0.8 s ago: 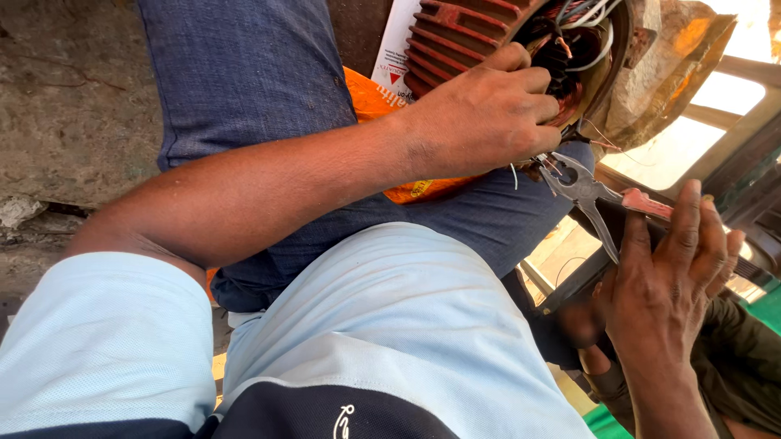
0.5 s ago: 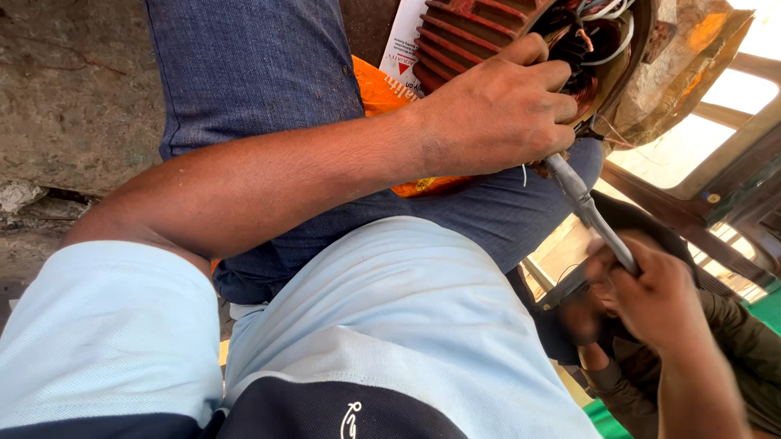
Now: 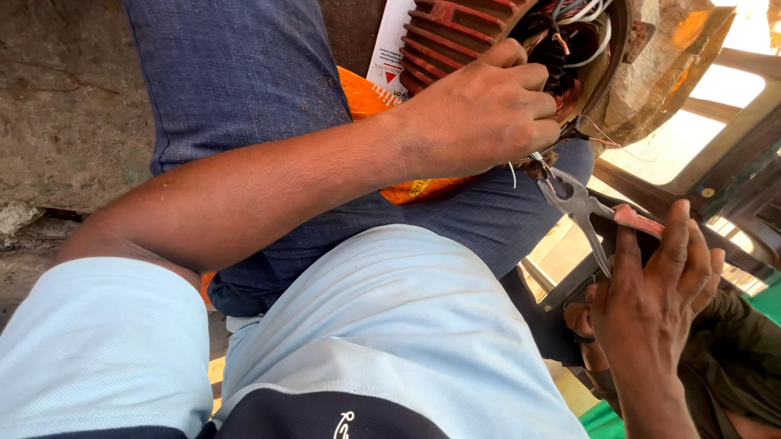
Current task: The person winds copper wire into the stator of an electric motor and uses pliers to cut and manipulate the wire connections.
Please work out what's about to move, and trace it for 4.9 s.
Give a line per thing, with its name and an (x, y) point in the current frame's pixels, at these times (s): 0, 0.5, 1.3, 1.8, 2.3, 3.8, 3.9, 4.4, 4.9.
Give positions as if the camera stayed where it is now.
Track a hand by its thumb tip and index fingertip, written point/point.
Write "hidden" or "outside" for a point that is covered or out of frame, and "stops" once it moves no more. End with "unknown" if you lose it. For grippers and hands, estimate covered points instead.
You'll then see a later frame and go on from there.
pliers with one red grip: (583, 210) (558, 217) (571, 218) (574, 181) hidden (615, 190) stops
thin copper wire lead: hidden hidden hidden hidden hidden (498, 238) (522, 276) (510, 241) (496, 252)
white insulating sleeve: hidden hidden hidden hidden hidden (521, 188) (521, 188) (509, 184) (503, 171)
left hand: (531, 137)/(521, 135) (538, 136)/(528, 134) (540, 133)/(535, 130) (530, 118)/(520, 117) (596, 161)/(621, 166) (446, 243)/(425, 238) (456, 288)/(451, 275) (497, 184)/(517, 171) (506, 175)/(511, 170)
right hand: (617, 283)/(624, 226) (584, 285)/(573, 243) (604, 285)/(593, 249) (619, 246)/(617, 208) (571, 67)/(597, 64) (639, 255)/(618, 246) (569, 258)/(548, 240) (488, 256)/(472, 224) (556, 279)/(554, 258)

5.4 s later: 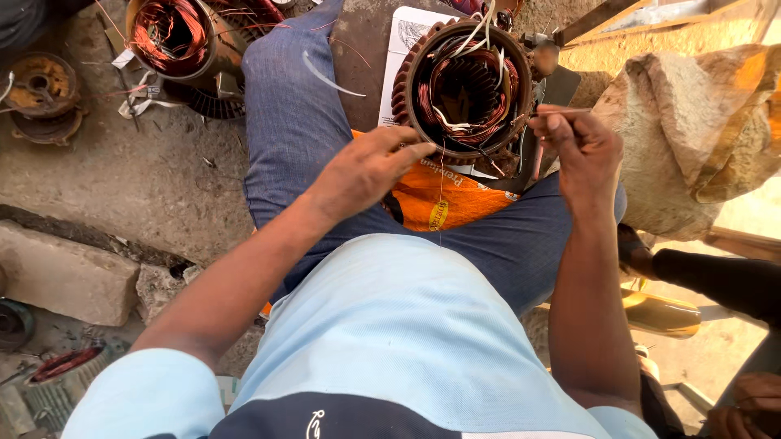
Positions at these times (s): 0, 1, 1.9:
thin copper wire lead: (552, 113) (479, 149) (479, 154)
left hand: (409, 160)/(427, 143) (428, 154)/(428, 139) (418, 133)/(420, 114)
right hand: (551, 112)/(545, 104) (461, 144)/(466, 140) (464, 144)/(461, 129)

